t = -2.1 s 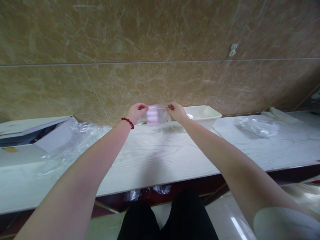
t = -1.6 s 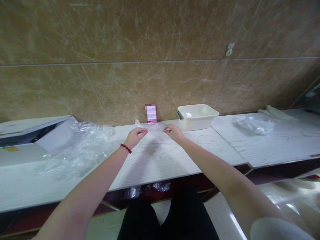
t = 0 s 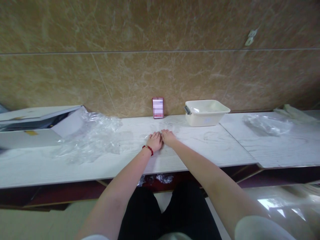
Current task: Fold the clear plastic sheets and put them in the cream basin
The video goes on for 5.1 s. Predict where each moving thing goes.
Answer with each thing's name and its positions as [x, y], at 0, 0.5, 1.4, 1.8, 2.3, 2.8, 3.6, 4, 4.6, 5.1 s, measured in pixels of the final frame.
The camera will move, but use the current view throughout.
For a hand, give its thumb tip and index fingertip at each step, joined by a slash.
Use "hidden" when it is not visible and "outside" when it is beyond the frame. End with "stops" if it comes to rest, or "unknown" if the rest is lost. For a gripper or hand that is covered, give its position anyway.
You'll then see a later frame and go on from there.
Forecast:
left hand: [162, 140]/[162, 133] [156, 139]/[152, 132] [159, 132]/[156, 126] [160, 136]/[157, 129] [168, 162]/[168, 150] [146, 143]/[148, 140] [145, 132]/[145, 133] [142, 134]/[143, 134] [145, 133]/[144, 135] [147, 135]/[146, 135]
right hand: [163, 134]/[162, 130] [170, 132]/[173, 127] [167, 128]/[168, 123] [166, 125]/[167, 120] [161, 127]/[162, 122] [172, 128]/[170, 126] [157, 134]/[154, 135] [158, 138]/[157, 139] [158, 139]/[155, 139] [157, 140]/[153, 141]

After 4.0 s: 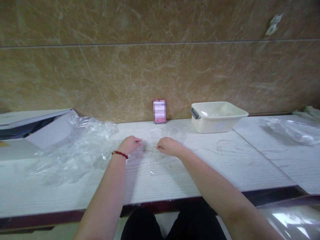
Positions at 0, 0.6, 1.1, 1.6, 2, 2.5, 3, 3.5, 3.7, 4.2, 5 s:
left hand: [140, 143]/[141, 143] [143, 142]/[142, 144] [146, 144]/[145, 144] [149, 150]/[147, 149] [151, 145]/[150, 144] [151, 141]/[148, 127] [157, 145]/[151, 126] [150, 144]/[152, 142] [151, 148]/[152, 145] [153, 155]/[155, 148] [154, 159]/[152, 155]
right hand: [160, 149]/[158, 149] [159, 150]/[156, 150] [158, 152]/[153, 152] [158, 152]/[153, 153] [158, 152]/[154, 153] [157, 153]/[154, 155] [158, 143]/[154, 134] [164, 143]/[161, 146] [165, 145]/[162, 147] stops

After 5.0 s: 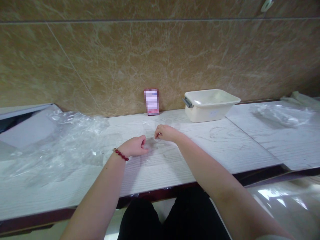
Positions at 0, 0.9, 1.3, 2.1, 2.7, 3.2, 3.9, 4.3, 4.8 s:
left hand: [147, 151]/[145, 147] [145, 141]/[146, 135] [148, 147]/[147, 137] [147, 150]/[147, 137] [146, 154]/[146, 136] unknown
right hand: [159, 136]/[155, 139] [161, 136]/[157, 140] [161, 136]/[156, 139] [151, 140]/[149, 138] [160, 139]/[158, 134] [162, 138]/[159, 133] [163, 128]/[162, 126] [179, 120]/[181, 120] [177, 124]/[180, 122]

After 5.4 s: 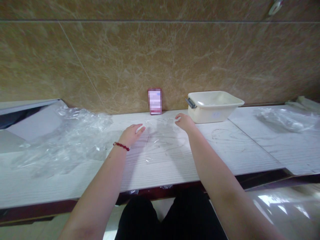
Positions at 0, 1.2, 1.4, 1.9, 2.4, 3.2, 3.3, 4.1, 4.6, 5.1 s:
left hand: [145, 128]/[143, 125] [161, 120]/[165, 123] [162, 120]/[165, 125] [164, 128]/[163, 126] [164, 129]/[164, 125] [163, 130]/[164, 126] [163, 129]/[164, 125] [163, 129]/[161, 127] [175, 136]/[172, 132] [175, 137]/[171, 132]
right hand: [177, 123]/[176, 119] [169, 127]/[166, 123] [168, 127]/[165, 124] [177, 131]/[173, 128] [173, 137]/[173, 128] [175, 132]/[172, 128] [175, 134]/[172, 128] [176, 136]/[172, 129] [175, 137]/[172, 129] [174, 134]/[171, 129]

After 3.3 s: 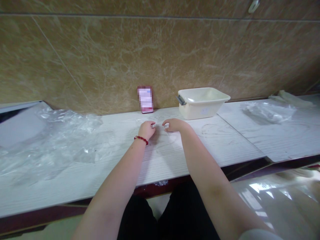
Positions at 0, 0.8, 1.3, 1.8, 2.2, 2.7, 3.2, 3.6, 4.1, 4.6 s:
left hand: [154, 127]/[155, 123] [154, 128]/[153, 125] [166, 133]/[164, 129] [166, 135]/[162, 130] [166, 135]/[162, 129] [165, 135]/[163, 130] [163, 134]/[161, 130] [159, 129]/[156, 124] [149, 151]/[151, 142] [150, 176]/[152, 161]
right hand: [166, 131]/[163, 126] [167, 133]/[164, 127] [167, 134]/[163, 126] [165, 132]/[162, 126] [166, 134]/[162, 127] [167, 133]/[162, 127] [167, 134]/[163, 126] [167, 134]/[163, 127] [170, 135]/[168, 131] [168, 171]/[166, 155]

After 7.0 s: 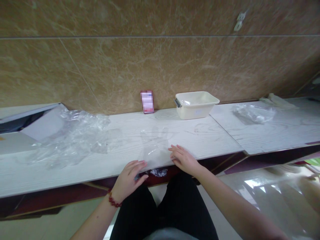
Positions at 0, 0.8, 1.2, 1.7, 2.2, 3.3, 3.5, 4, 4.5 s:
clear plastic sheet: [156, 145] [155, 140] [155, 137] [156, 135] [155, 134] [159, 134] stops
left hand: [144, 175]/[147, 164] [144, 143]/[146, 142] [145, 132]/[146, 131] [148, 129]/[147, 130] [147, 128]/[143, 125] [160, 139]/[158, 132] [160, 139]/[158, 132] unknown
right hand: [175, 159]/[171, 159] [167, 140]/[167, 139] [166, 132]/[166, 133] [164, 130]/[165, 131] [166, 130]/[166, 127] [166, 131]/[168, 130] [167, 138]/[168, 133] [168, 132]/[167, 129] [168, 129]/[168, 122]

